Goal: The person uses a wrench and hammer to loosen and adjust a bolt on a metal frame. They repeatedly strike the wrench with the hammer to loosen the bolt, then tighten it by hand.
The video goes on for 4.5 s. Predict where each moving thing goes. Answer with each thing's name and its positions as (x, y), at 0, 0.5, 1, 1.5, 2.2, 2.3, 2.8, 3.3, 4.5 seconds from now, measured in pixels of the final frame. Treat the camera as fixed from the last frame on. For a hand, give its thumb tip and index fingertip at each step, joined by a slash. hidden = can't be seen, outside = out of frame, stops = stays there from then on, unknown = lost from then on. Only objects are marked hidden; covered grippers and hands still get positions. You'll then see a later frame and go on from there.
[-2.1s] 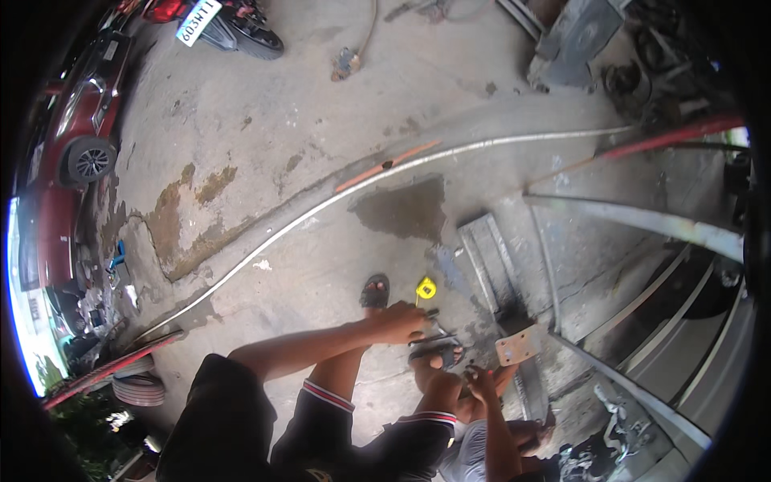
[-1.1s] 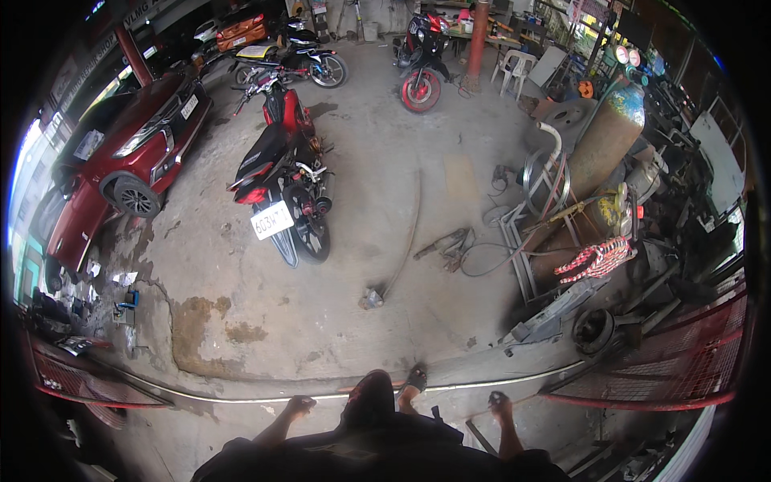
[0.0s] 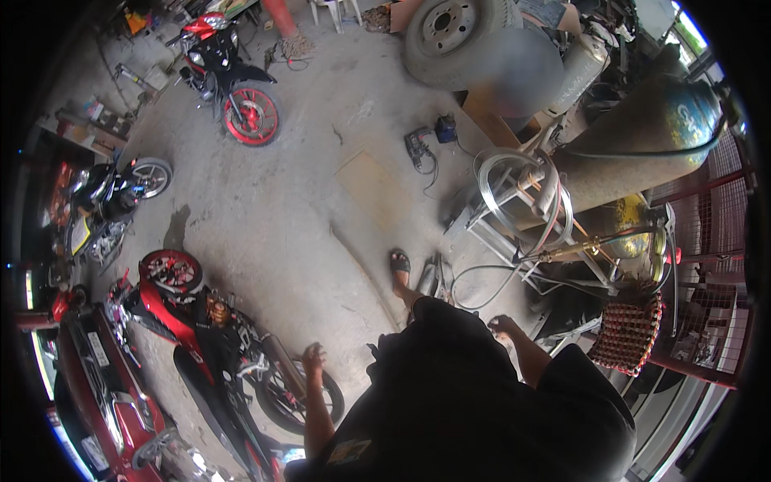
left hand: (317, 344)/(318, 342) (323, 291)/(324, 295) (299, 119)/(297, 125) (294, 105)/(293, 109) (263, 63)/(266, 67) (257, 59)/(260, 63) (275, 26)/(278, 28) (276, 25)/(280, 28) (295, 18)/(299, 18)
right hand: (485, 325)/(488, 327) (450, 187)/(452, 185) (435, 150)/(436, 154) (423, 72)/(425, 74) (310, 24)/(313, 27) (307, 29)/(310, 32) (233, 28)/(232, 26) (230, 30)/(230, 29) (287, 61)/(290, 63)

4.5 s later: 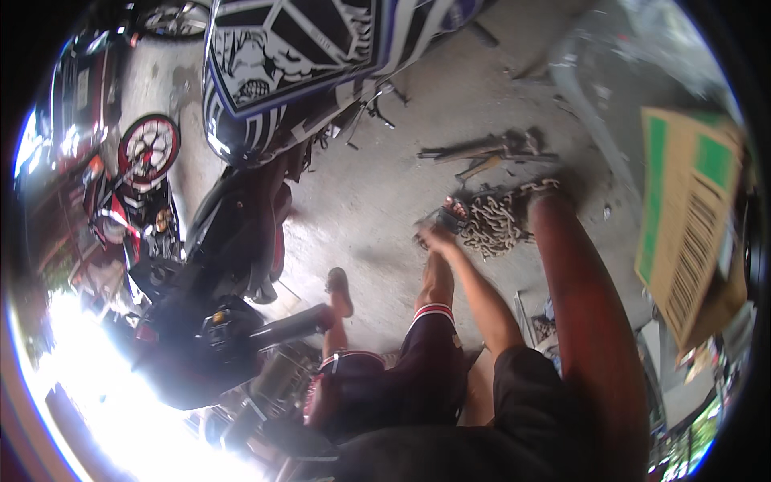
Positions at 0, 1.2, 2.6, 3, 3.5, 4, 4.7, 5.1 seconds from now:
silver combination wrench: hidden (280, 373) (280, 350) (228, 348) (238, 335) (237, 338) (217, 334) (228, 322)
ball-peen hammer with wooden handle: hidden hidden (192, 272) (184, 293) (178, 310) (174, 323) (200, 309) (207, 300)
left hand: (348, 378)/(343, 380) (285, 376)/(294, 375) (275, 349)/(277, 347) (227, 347)/(230, 345) (235, 335)/(238, 333) (235, 339)/(238, 336) (217, 335)/(217, 333) (229, 324)/(229, 322)
right hand: (416, 226)/(414, 229) (431, 288)/(439, 268) (195, 274)/(193, 270) (192, 290)/(193, 287) (185, 296)/(183, 293) (176, 325)/(175, 322) (201, 310)/(201, 309) (210, 301)/(209, 300)

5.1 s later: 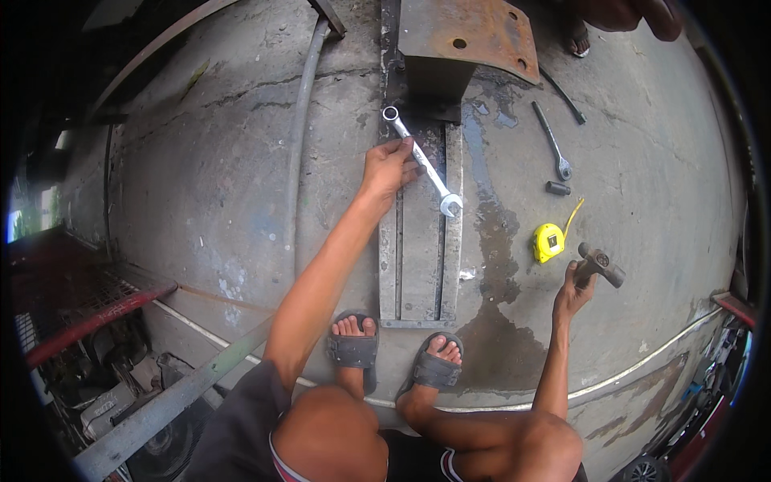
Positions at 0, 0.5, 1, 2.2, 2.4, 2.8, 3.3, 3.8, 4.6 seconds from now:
silver combination wrench: (422, 160) (418, 154) (399, 157) (410, 154) (414, 154) (406, 154) (412, 154) stops
ball-peen hammer with wooden handle: (588, 270) (539, 244) (496, 253) (350, 301) (387, 271) (453, 249) (401, 271) (383, 287) (414, 267)
left hand: (407, 136)/(417, 144) (415, 129)/(417, 139) (401, 133)/(399, 142) (416, 151)/(403, 164) (418, 149)/(406, 162) (412, 150)/(398, 164) (416, 140)/(409, 157) (414, 137)/(411, 146) (416, 135)/(411, 145)
right hand: (574, 262)/(582, 257) (521, 255)/(531, 246) (482, 273)/(494, 259) (364, 334)/(362, 297) (388, 305)/(399, 273) (443, 276)/(462, 251) (409, 307)/(414, 270) (396, 319)/(399, 283) (404, 307)/(405, 275)

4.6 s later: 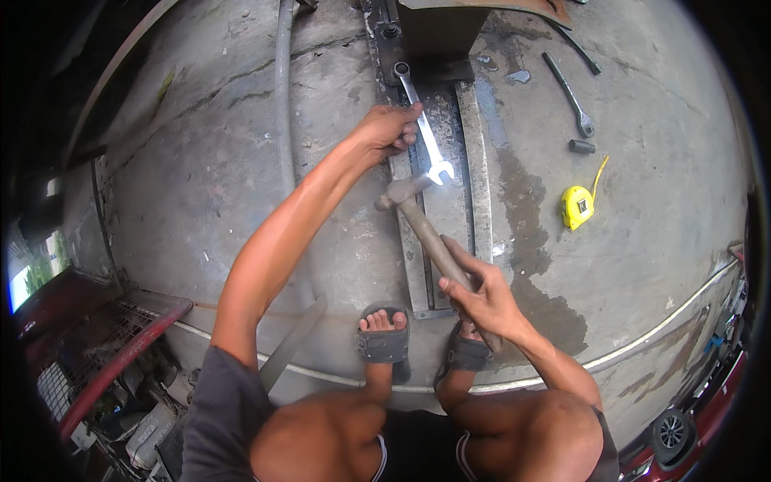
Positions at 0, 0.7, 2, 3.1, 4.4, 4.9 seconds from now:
silver combination wrench: (423, 124) (424, 126) (422, 137) (477, 102) (461, 93) (464, 96)
ball-peen hammer with wooden handle: (440, 255) (531, 218) (389, 307) (503, 274) (528, 127) (533, 119)
left hand: (420, 105)/(417, 117) (421, 104)/(416, 119) (423, 119)/(417, 135) (468, 120)/(464, 105) (413, 75)/(434, 91) (441, 120)/(441, 108)
right hand: (435, 302)/(431, 264) (521, 233)/(536, 200) (406, 339)/(402, 303) (495, 294)/(502, 259) (516, 103)/(517, 119) (505, 104)/(524, 115)

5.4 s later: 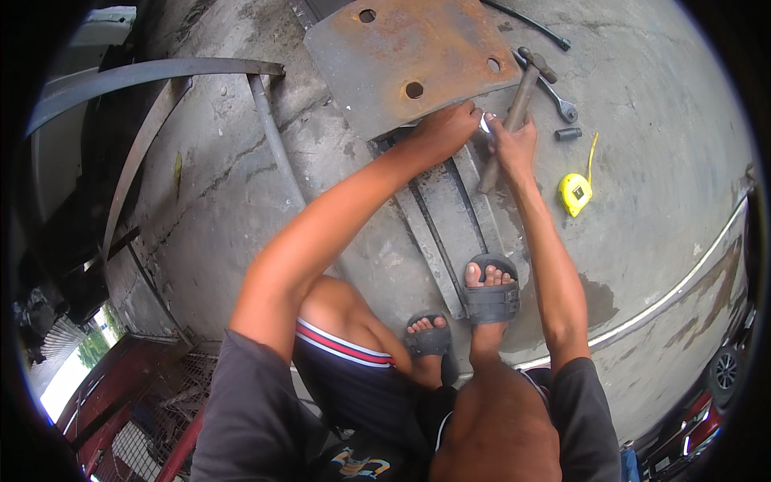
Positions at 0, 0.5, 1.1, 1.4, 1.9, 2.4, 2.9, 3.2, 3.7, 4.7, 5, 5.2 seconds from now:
silver combination wrench: (464, 123) (453, 122) (440, 123) (444, 123) (445, 118) (441, 121) (444, 122) (441, 121) (445, 118) (438, 115) stops
ball-peen hammer with wooden handle: (512, 120) (547, 189) (555, 158) (556, 178) (557, 177) (559, 215) (560, 225) (557, 223) (554, 181) (562, 204) (579, 82) (552, 231)
left hand: (469, 125)/(471, 117) (443, 129)/(458, 115) (433, 123)/(432, 111) (427, 120)/(432, 110) (426, 130)/(435, 116) (420, 131)/(430, 119) (420, 129)/(430, 118) (422, 127)/(427, 118) (424, 126)/(431, 115) (423, 122)/(419, 117) stops
right hand: (488, 113)/(506, 116) (538, 211)/(551, 190) (561, 156)/(561, 146) (556, 164)/(558, 152) (558, 180)/(567, 170) (559, 199)/(568, 187) (555, 185)/(564, 168) (552, 173)/(566, 157) (551, 170)/(560, 157) (568, 190)/(578, 183) (566, 102)/(589, 93) (550, 204)/(564, 193)

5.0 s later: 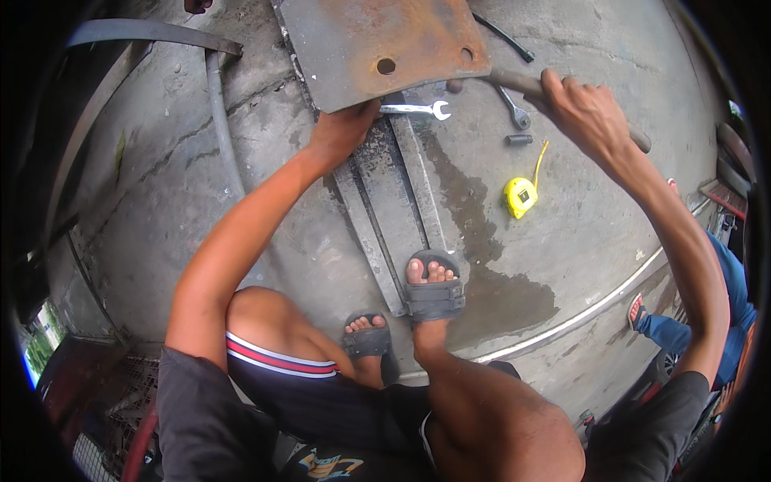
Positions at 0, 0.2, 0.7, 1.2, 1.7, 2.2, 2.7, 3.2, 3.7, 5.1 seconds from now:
ball-peen hammer with wooden handle: (545, 93) (501, 233) (506, 185) (526, 130) (541, 156) (519, 182) (504, 201) (525, 150) (508, 186) (473, 221)
left hand: (379, 117)/(369, 112) (383, 117)/(374, 111) (381, 118)/(373, 110) (380, 116)/(375, 111) (384, 115)/(376, 107) (382, 113)/(373, 105) (384, 112)/(375, 104) (387, 111)/(379, 104) (384, 108)/(373, 101) (436, 111)/(450, 88)
right hand: (528, 110)/(552, 104) (501, 206)/(516, 196) (508, 167)/(523, 156) (512, 145)/(529, 137) (524, 158)/(542, 151) (510, 177)/(527, 172) (506, 181)/(515, 169) (524, 148)/(531, 140) (502, 191)/(522, 179) (471, 233)/(488, 241)

